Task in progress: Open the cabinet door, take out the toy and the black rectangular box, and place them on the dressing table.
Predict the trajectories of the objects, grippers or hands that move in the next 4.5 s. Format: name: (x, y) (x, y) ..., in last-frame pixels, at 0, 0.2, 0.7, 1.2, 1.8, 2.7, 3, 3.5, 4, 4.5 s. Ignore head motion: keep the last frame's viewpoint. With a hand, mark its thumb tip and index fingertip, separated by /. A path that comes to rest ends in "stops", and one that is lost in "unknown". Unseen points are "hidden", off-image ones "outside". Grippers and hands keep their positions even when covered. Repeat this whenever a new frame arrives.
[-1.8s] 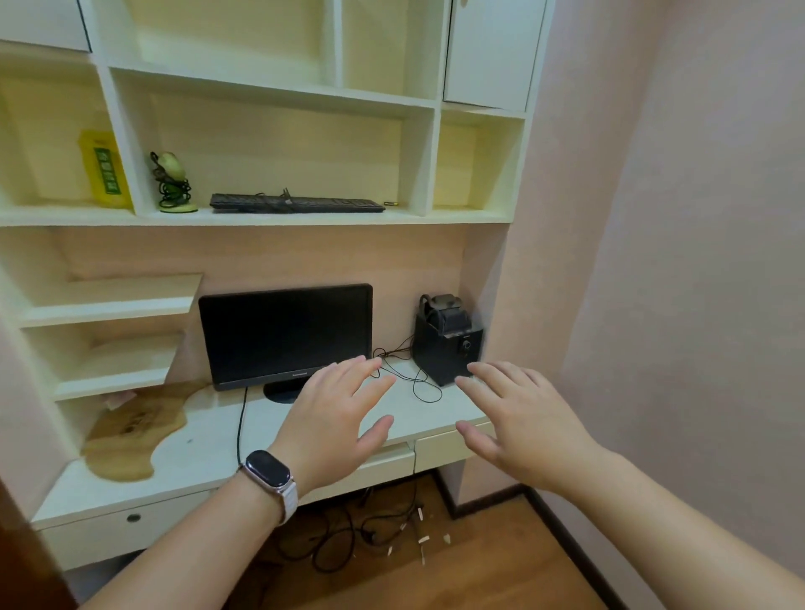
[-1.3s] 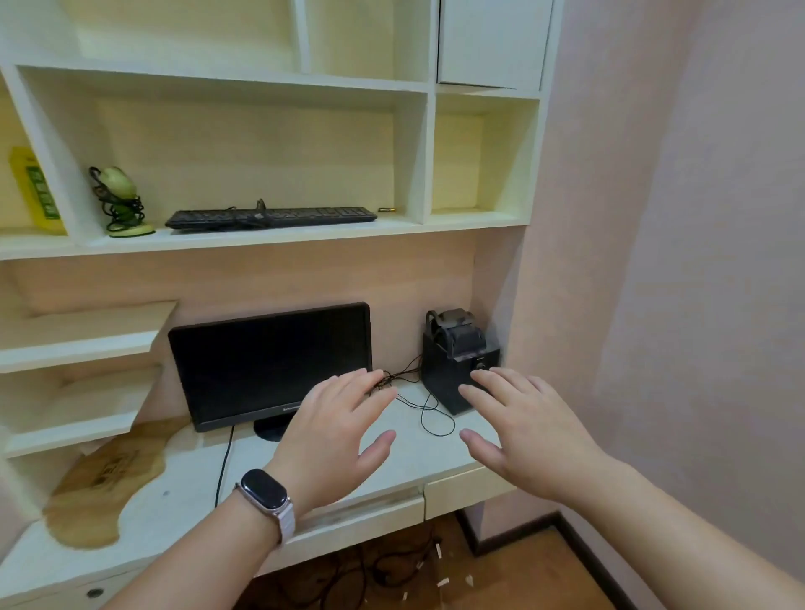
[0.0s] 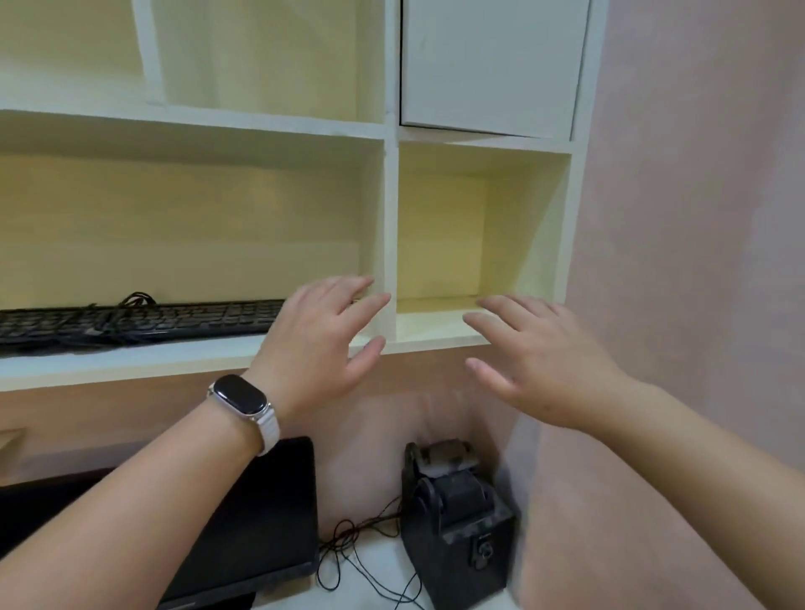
white cabinet door: (491, 50) (491, 50) (491, 50) (491, 50) outside outside outside outside stops
white and purple toy gun: hidden hidden hidden hidden hidden (453, 89) (453, 89) (461, 86) (457, 83) (478, 52)
black rectangular box: hidden hidden hidden hidden hidden (544, 107) (544, 107) (514, 104) (507, 99) (499, 93)
left hand: (377, 337)/(378, 298) (367, 271)/(369, 234) (387, 154)/(382, 117) (399, 165)/(389, 120) (397, 167)/(390, 118) (421, 162)/(423, 133) (431, 158)/(426, 133) (486, 98)/(489, 76) (464, 94)/(458, 98) (472, 73)/(475, 66)
right hand: (473, 360)/(476, 325) (446, 292)/(452, 259) (418, 127)/(413, 88) (418, 134)/(399, 85) (434, 103)/(433, 81) (762, 81)/(774, 61) (688, 107)/(714, 85) (514, 118)/(518, 113) (501, 118)/(492, 112) (492, 118)/(513, 118)

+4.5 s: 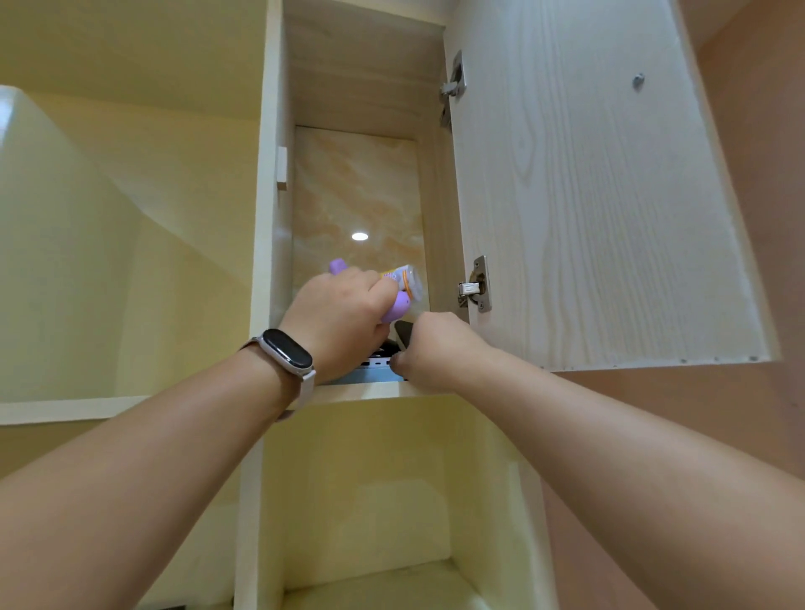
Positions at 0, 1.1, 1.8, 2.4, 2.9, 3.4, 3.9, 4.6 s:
white and purple toy gun: (375, 296) (389, 282) (382, 401) hidden hidden hidden hidden hidden
black rectangular box: (404, 332) (477, 357) (504, 520) hidden hidden hidden hidden hidden
left hand: (369, 316)/(367, 312) (406, 306)/(399, 286) (385, 414)/(374, 389) outside unknown
right hand: (403, 355)/(423, 357) (481, 376)/(482, 386) (483, 541)/(484, 504) unknown

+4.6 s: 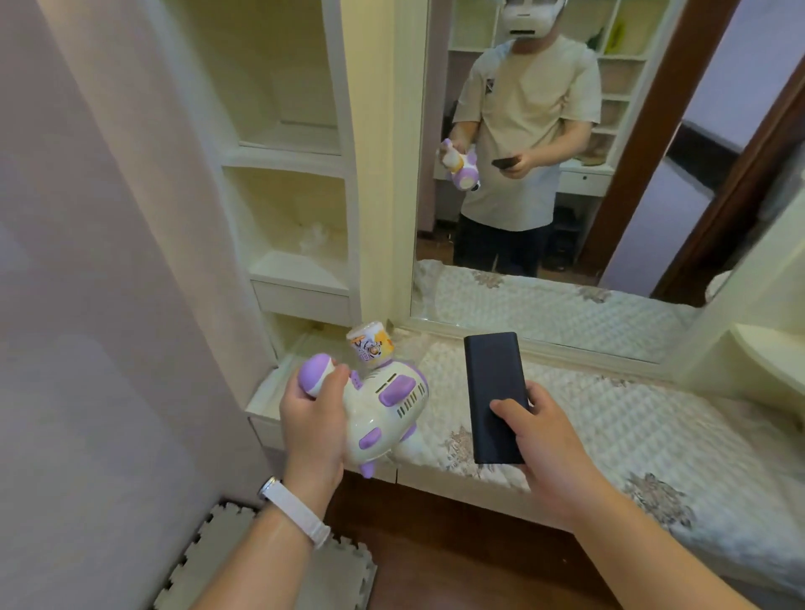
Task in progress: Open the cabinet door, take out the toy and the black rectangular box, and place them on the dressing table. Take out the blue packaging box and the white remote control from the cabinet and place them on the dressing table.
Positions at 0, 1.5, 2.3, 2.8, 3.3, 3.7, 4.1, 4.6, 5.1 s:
white and purple toy gun: (377, 400) (436, 345) (434, 352) (434, 347) (438, 350) (438, 350) (438, 350) hidden hidden
black rectangular box: (497, 396) (477, 408) (485, 408) (476, 395) (465, 370) (465, 370) (465, 370) hidden hidden
left hand: (341, 368)/(338, 369) (426, 332)/(424, 329) (423, 340)/(412, 336) (418, 345)/(408, 337) (443, 373)/(425, 368) (431, 415)/(405, 407) outside unknown
right hand: (492, 399)/(493, 388) (491, 366)/(492, 364) (487, 367)/(487, 368) (489, 355)/(489, 351) (484, 360)/(474, 353) (462, 387)/(446, 376) (403, 552)/(366, 532) unknown

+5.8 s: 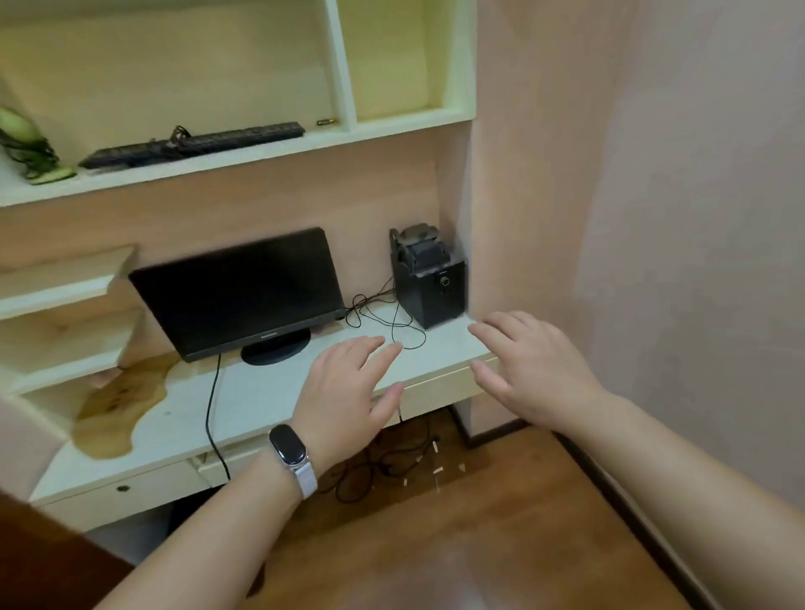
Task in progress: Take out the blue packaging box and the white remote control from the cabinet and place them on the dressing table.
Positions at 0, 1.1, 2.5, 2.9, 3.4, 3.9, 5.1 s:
light blue packaging box: hidden hidden outside outside outside outside (388, 130)
white remote control: hidden outside outside outside outside outside (407, 106)
left hand: (396, 383)/(392, 349) (365, 132)/(368, 117) outside outside outside outside (390, 108)/(390, 107)
right hand: (478, 361)/(481, 335) (413, 120)/(423, 108) outside outside outside outside (428, 131)/(429, 125)

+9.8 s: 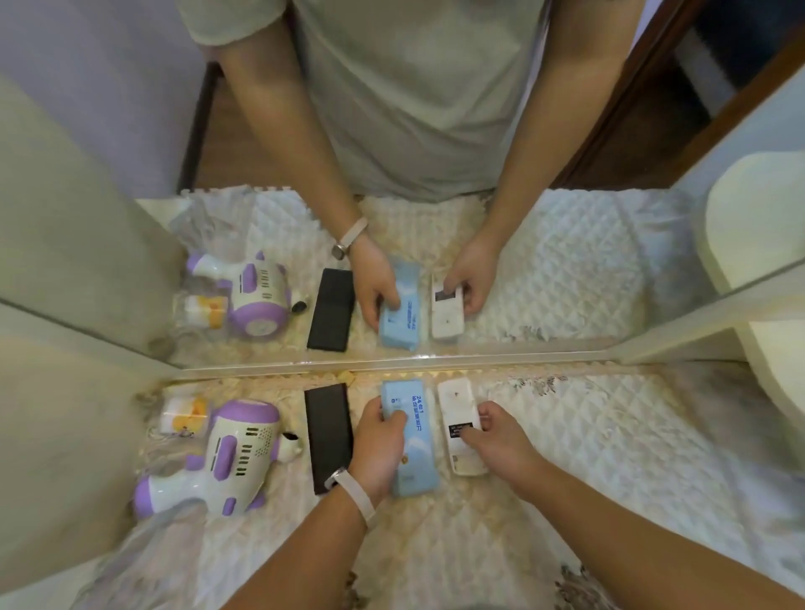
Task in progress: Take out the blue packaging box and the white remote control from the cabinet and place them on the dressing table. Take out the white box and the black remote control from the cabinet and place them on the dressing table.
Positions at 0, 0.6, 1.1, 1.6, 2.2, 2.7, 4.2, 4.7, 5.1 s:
left hand: (401, 414)/(402, 404) (398, 456)/(384, 422) (449, 592)/(415, 544) outside unknown
right hand: (463, 432)/(465, 419) (484, 436)/(479, 425) (496, 507)/(471, 453) outside unknown

